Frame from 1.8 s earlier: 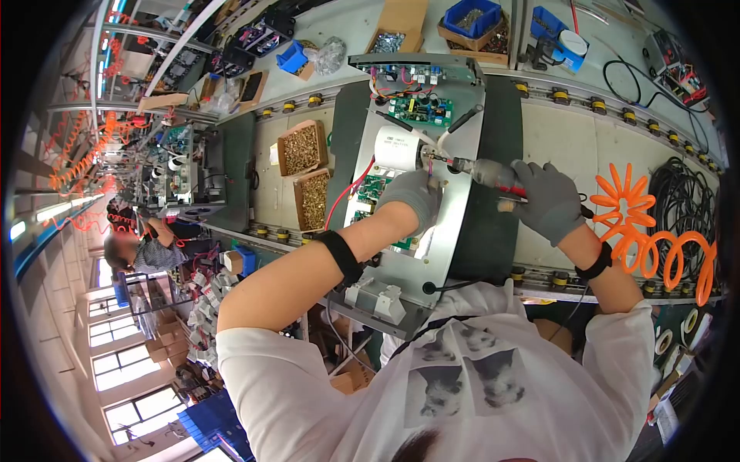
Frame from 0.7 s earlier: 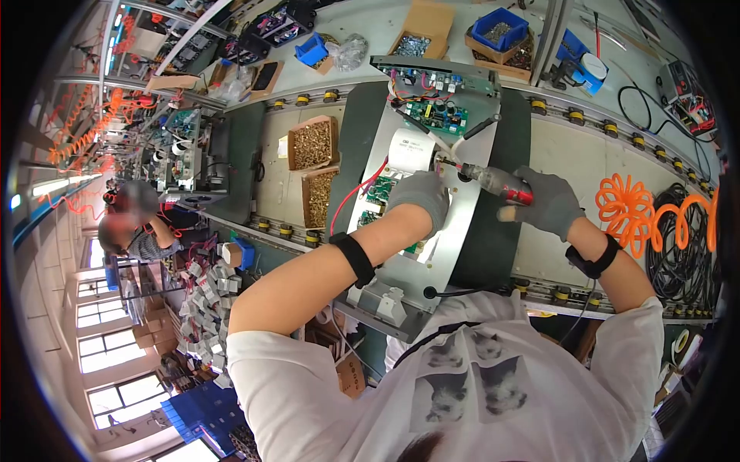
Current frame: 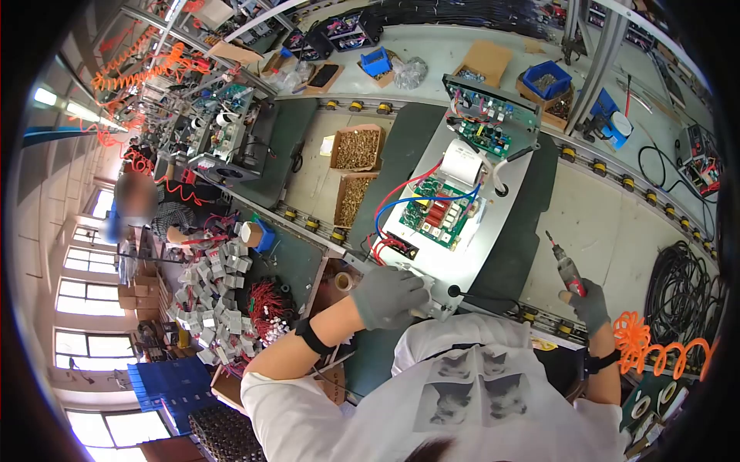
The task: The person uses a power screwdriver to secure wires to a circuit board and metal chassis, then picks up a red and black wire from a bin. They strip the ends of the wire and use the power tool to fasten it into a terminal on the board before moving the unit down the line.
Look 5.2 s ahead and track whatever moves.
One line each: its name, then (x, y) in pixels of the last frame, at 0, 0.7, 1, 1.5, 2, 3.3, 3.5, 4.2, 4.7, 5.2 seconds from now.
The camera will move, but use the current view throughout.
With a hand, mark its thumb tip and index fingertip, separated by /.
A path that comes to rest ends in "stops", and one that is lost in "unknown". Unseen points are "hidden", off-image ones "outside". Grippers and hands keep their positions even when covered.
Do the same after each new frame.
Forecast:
red and grey power screwdriver: (570, 275) (593, 321) (437, 319) (344, 314) (434, 314) (474, 321) (480, 324) (481, 314) (478, 313) (474, 313)
metal chassis with circuit boards: (453, 199) (484, 203) stops
black cable with white connector: hidden hidden hidden hidden (423, 188) (439, 151) (445, 159) (445, 160) (449, 158) (449, 166)
left hand: (414, 310)/(420, 298) (510, 323)/(529, 304) (416, 304)/(429, 267) (374, 258)/(390, 267) (405, 154)/(410, 157) (471, 122)/(484, 121) (479, 121)/(489, 121) stops
right hand: (562, 296)/(573, 292) (580, 344)/(599, 320) (430, 314)/(450, 308) (330, 324)/(364, 324) (439, 312)/(462, 310) (488, 325)/(496, 316) (489, 327)/(497, 318) (493, 317)/(496, 312) stops

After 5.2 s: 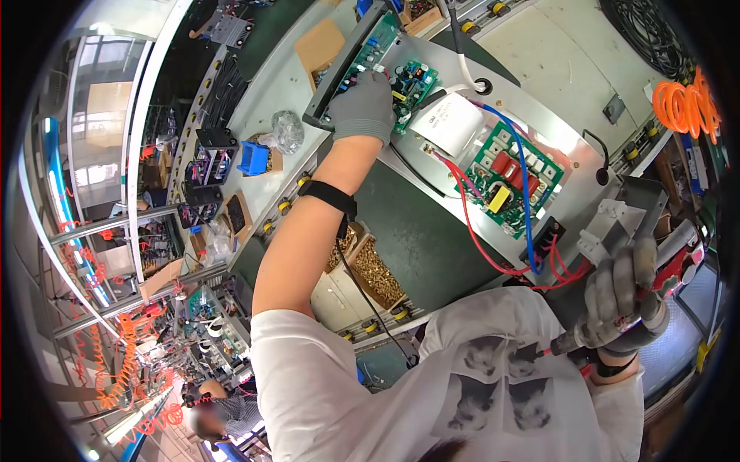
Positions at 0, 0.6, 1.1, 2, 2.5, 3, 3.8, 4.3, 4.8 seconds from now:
red and grey power screwdriver: (630, 310) (634, 297) (634, 293) (628, 288) (633, 277) (635, 281) (633, 274) stops
left hand: (378, 98)/(375, 81) (378, 107)/(378, 83) (380, 102)/(377, 88) (384, 103)/(379, 94) (384, 103)/(379, 92) (387, 103)/(379, 95) stops
right hand: (655, 303)/(646, 277) (655, 290)/(644, 271) (656, 293)/(646, 272) (654, 282)/(638, 270) (655, 273)/(639, 270) (657, 287)/(635, 282) (653, 272)/(637, 269) (652, 273)/(637, 270) (647, 268)/(637, 259)

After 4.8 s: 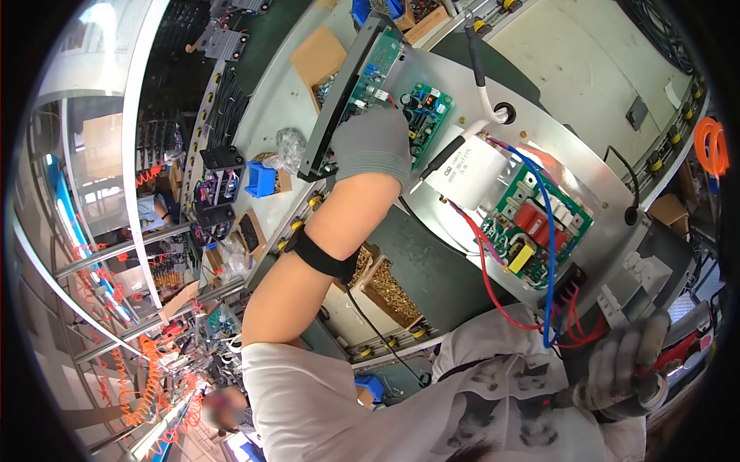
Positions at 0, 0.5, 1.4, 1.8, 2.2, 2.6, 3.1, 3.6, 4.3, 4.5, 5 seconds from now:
red and grey power screwdriver: (634, 377) (637, 371) (622, 405) outside outside outside outside outside outside outside outside
black cable with white connector: (407, 208) (407, 217) (426, 206) (408, 193) stops
left hand: (387, 143)/(381, 133) (383, 141)/(379, 133) (403, 187)/(377, 119) (336, 320)/(319, 306) (398, 303)/(390, 295) (405, 301)/(401, 292) (386, 302)/(387, 297) (358, 338)/(379, 319) (474, 350)/(492, 329) (470, 344)/(492, 333) (478, 366)/(498, 350)
right hand: (647, 383)/(646, 357) (648, 382)/(642, 361) (639, 403)/(641, 358) outside/(589, 459) outside outside/(491, 451) outside unknown

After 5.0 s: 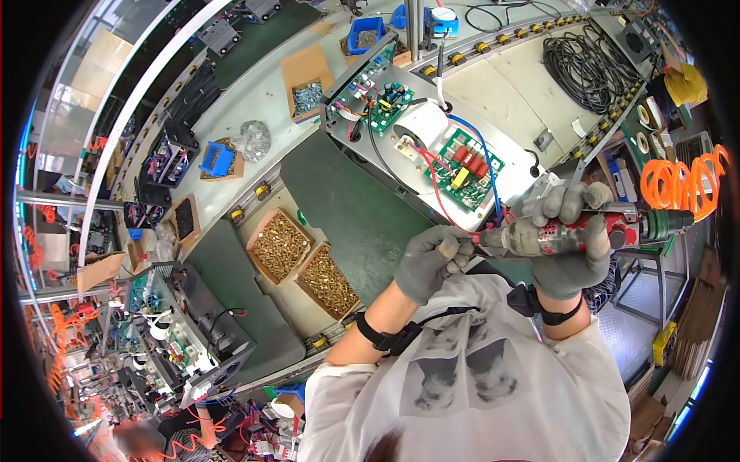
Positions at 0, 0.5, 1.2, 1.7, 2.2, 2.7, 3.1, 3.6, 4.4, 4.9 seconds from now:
red and grey power screwdriver: (569, 236) (565, 228) (576, 203) (570, 121) (528, 83) (498, 79) (484, 85) (475, 88) (480, 102) (470, 97)
left hand: (451, 239)/(461, 234) (456, 233)/(467, 241) (451, 204)/(474, 220) (443, 154)/(451, 146) (442, 151)/(449, 145) (431, 151)/(433, 144) (429, 148)/(431, 142) (433, 149)/(437, 139) stops
right hand: (601, 227)/(590, 190) (600, 217)/(585, 183) (614, 192)/(596, 162) (573, 108)/(578, 84) (508, 81)/(513, 62) (479, 81)/(482, 65) (465, 84)/(466, 73) (456, 91)/(458, 77) (460, 106)/(463, 84) (448, 107)/(451, 93)

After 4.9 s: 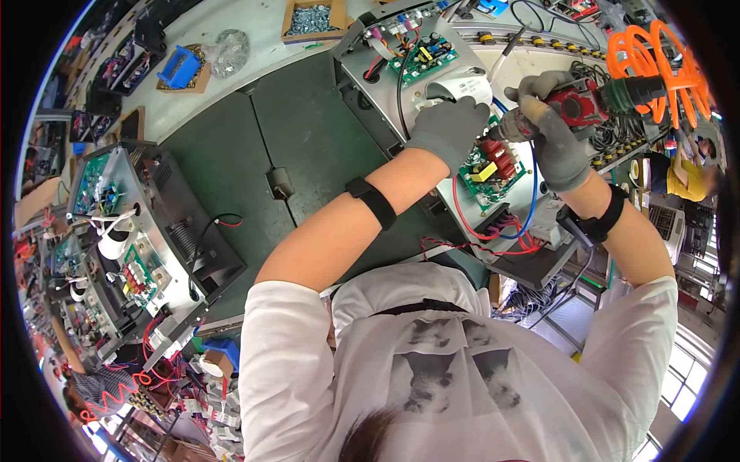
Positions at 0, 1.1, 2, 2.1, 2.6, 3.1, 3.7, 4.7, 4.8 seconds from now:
red and grey power screwdriver: (561, 110) (653, 154) (650, 166) (652, 164) (643, 148) (619, 118) (603, 115) (575, 108) (572, 110)
blue wire: (535, 179) (535, 179) (535, 179) (535, 179) (536, 186) (508, 168) (491, 167) (493, 181) (494, 178)
left hand: (466, 129)/(474, 118) (490, 137)/(498, 144) (524, 164)/(513, 153) (527, 156)/(520, 155) (506, 124)/(513, 125) (496, 115)/(499, 112) (487, 111)/(495, 114) (478, 119)/(483, 113) (471, 114)/(481, 109)
right hand: (530, 106)/(539, 91) (659, 145)/(663, 119) (659, 158)/(660, 137) (665, 155)/(664, 135) (658, 134)/(658, 124) (623, 98)/(624, 90) (600, 98)/(601, 87) (542, 108)/(557, 86) (539, 111)/(555, 90)

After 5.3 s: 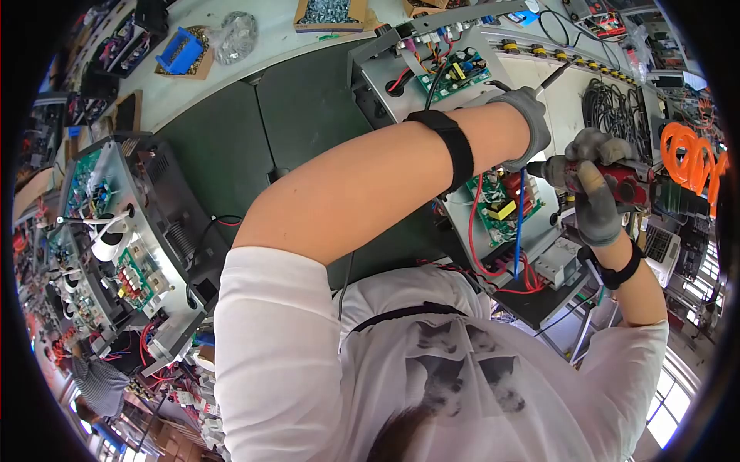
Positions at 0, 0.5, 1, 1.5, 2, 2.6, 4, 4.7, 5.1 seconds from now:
red and grey power screwdriver: (601, 180) (595, 173) (684, 280) (588, 294) (604, 270) (592, 290) (646, 229) (643, 244) (622, 265)
metal chassis with circuit boards: (480, 176) (480, 176) (480, 176) (487, 155) (498, 159) (510, 166) (574, 134) (581, 141) (591, 151)
blue wire: (520, 219) (523, 220) (544, 217) stops
green pallet board: (214, 156) (214, 156) (214, 156) (214, 156) (214, 156) (232, 212) (227, 215) (248, 165) (248, 165)
thin red and black wire: hidden hidden hidden hidden hidden hidden hidden (326, 148) (301, 165)
left hand: (503, 151)/(510, 141) (504, 157)/(515, 147) (453, 195)/(457, 168) (461, 216)/(449, 214) (487, 212)/(478, 208) (327, 250)/(301, 227) (317, 237)/(304, 221) (335, 164)/(328, 157) (309, 175)/(305, 158)
right hand: (581, 169)/(605, 156) (572, 163)/(590, 151) (701, 268)/(704, 238) (565, 286)/(580, 277) (590, 258)/(603, 250) (576, 276)/(587, 272) (638, 220)/(642, 216) (634, 230)/(638, 230) (626, 252)/(627, 253)

